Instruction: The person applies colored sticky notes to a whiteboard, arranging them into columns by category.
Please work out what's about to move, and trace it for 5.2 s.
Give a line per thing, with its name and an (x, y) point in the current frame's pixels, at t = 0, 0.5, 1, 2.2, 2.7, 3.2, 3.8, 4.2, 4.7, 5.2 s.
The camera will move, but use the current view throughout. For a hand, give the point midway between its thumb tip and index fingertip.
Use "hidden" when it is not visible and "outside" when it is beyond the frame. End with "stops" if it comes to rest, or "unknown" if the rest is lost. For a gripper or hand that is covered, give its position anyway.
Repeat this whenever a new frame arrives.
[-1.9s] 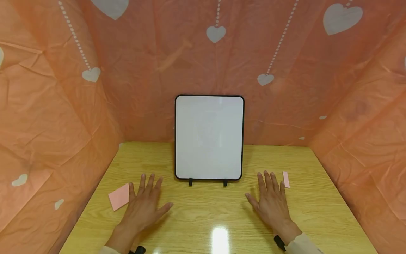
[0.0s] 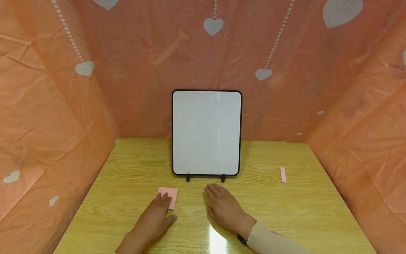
square pink sticky note pad: (167, 198) (197, 202) (200, 200) (202, 202) (204, 201) stops
left hand: (170, 208) (197, 214) (194, 211) (194, 210) (197, 219) (195, 204) (197, 213) stops
right hand: (203, 198) (204, 203) (208, 210) (207, 211) (209, 199) (205, 209) stops

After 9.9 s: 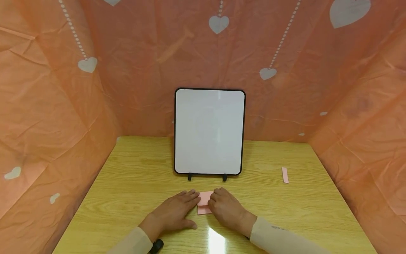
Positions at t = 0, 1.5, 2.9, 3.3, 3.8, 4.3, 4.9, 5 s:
single square pink sticky note: (206, 198) (206, 196) (208, 188) (211, 171) (209, 137) (200, 125) stops
left hand: (196, 212) (202, 224) (201, 229) stops
right hand: (210, 207) (208, 197) (210, 186) (211, 174) (207, 141) (200, 126) (196, 125) (195, 125)

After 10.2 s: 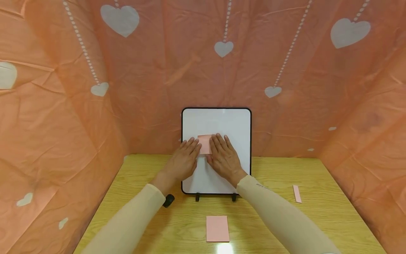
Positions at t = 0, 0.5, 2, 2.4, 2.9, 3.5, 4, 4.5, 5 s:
left hand: (197, 153) (204, 147) (196, 147) (202, 150) (199, 151) (204, 147) (199, 151) stops

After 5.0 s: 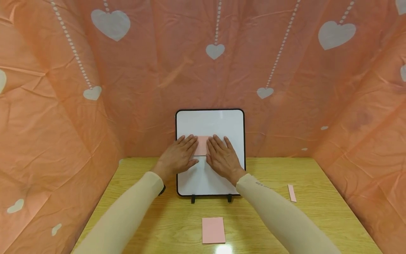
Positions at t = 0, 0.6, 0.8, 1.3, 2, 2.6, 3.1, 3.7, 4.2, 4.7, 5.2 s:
right hand: (205, 148) (205, 148) (205, 148) (205, 154) (208, 167) (214, 193) (215, 216) (216, 235) (222, 224) (221, 232) (215, 236)

